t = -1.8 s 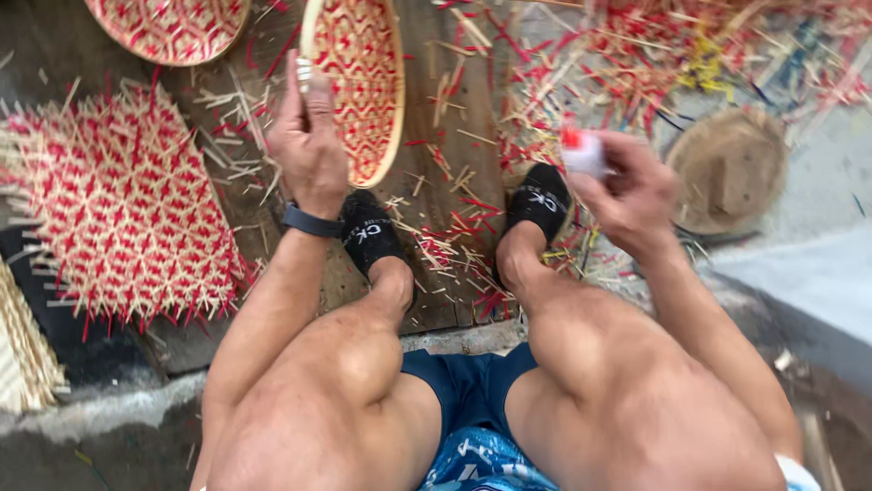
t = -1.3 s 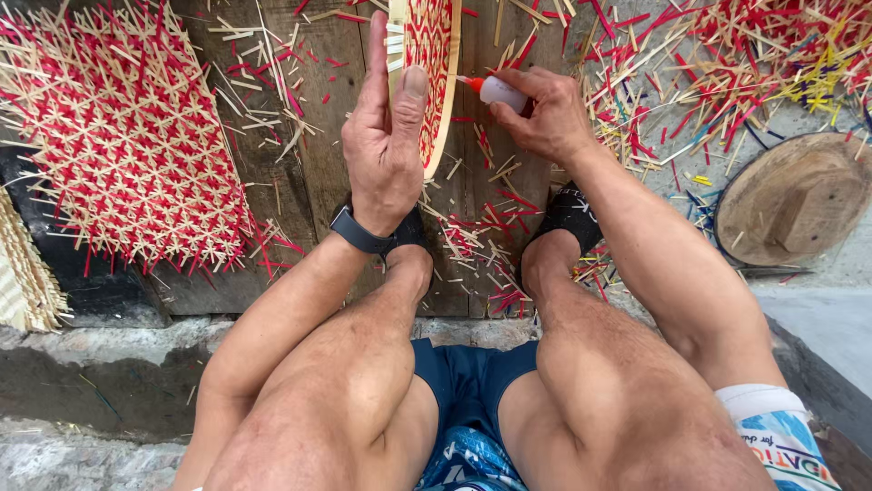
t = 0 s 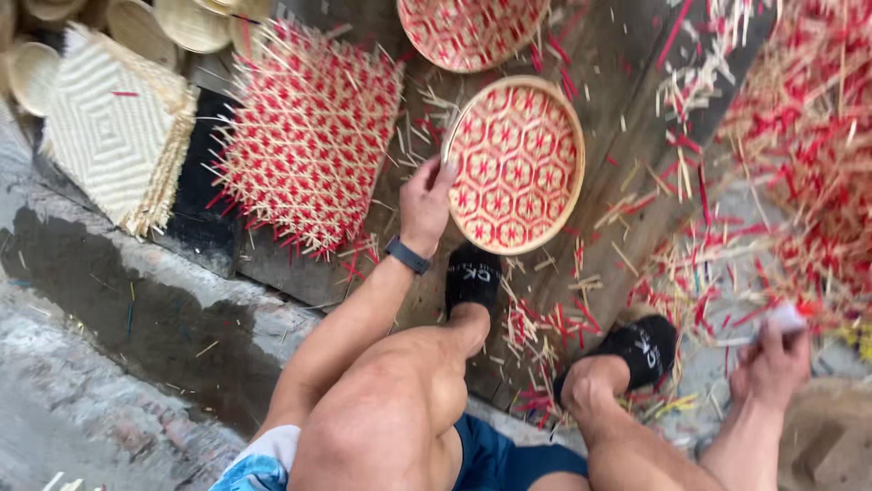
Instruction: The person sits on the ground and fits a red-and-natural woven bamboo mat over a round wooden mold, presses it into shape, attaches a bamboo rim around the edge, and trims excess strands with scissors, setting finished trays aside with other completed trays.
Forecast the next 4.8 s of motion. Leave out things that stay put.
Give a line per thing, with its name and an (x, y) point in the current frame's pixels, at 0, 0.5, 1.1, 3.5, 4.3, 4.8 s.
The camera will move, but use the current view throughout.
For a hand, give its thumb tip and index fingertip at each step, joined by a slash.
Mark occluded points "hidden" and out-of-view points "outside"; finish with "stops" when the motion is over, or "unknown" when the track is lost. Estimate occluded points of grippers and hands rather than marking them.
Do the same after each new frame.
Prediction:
round red-and-natural woven tray: (514, 165) (496, 226) (357, 123) (326, 141) stops
white glue bottle with red cap: (788, 318) (787, 379) (777, 380) stops
thin bamboo rim hoop: hidden outside hidden (676, 106) (597, 318) (570, 255)
left hand: (449, 167)/(453, 159) (450, 175)/(453, 173) (335, 172)/(343, 166) (553, 68)/(573, 47) (615, 214)/(613, 207) (601, 179)/(584, 174)
right hand: (765, 311)/(776, 312) (760, 338)/(811, 356) (707, 382)/(702, 382) (613, 171)/(617, 144) (623, 215)/(652, 223) (651, 202)/(665, 195)

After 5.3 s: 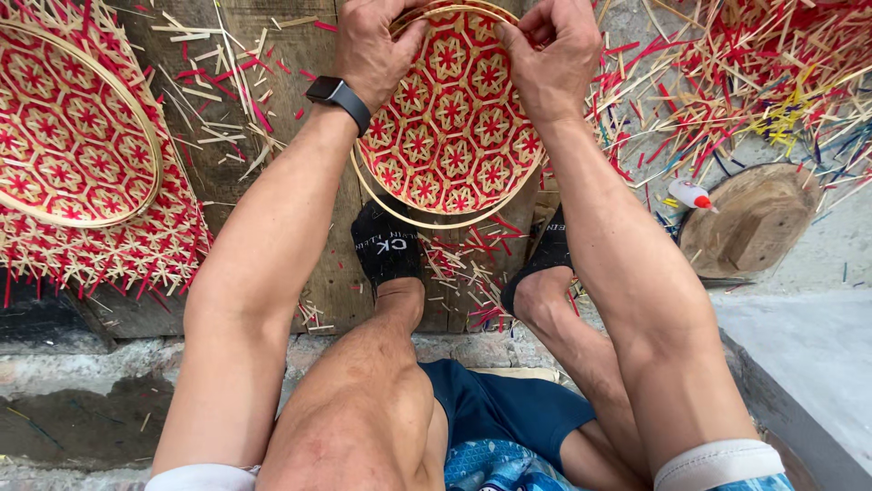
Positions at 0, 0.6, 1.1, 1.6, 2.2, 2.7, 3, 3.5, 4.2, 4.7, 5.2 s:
round red-and-natural woven tray: (451, 112) (458, 111) (453, 112) (423, 73) (417, 73) (420, 79) (420, 70) (431, 72) (431, 81) (429, 74) (436, 84)
thin bamboo rim hoop: (450, 117) (457, 112) (452, 112) (420, 77) (415, 74) (417, 81) (417, 73) (427, 74) stops
right hand: (502, 28)/(528, 30) outside/(541, 11) (470, 2)/outside (446, 189)/(449, 168) (454, 176)/(451, 164) (456, 167)/(456, 150) (444, 181)/(439, 154) (483, 156)/(477, 148) (450, 166)/(458, 144) (470, 161)/(472, 149) outside

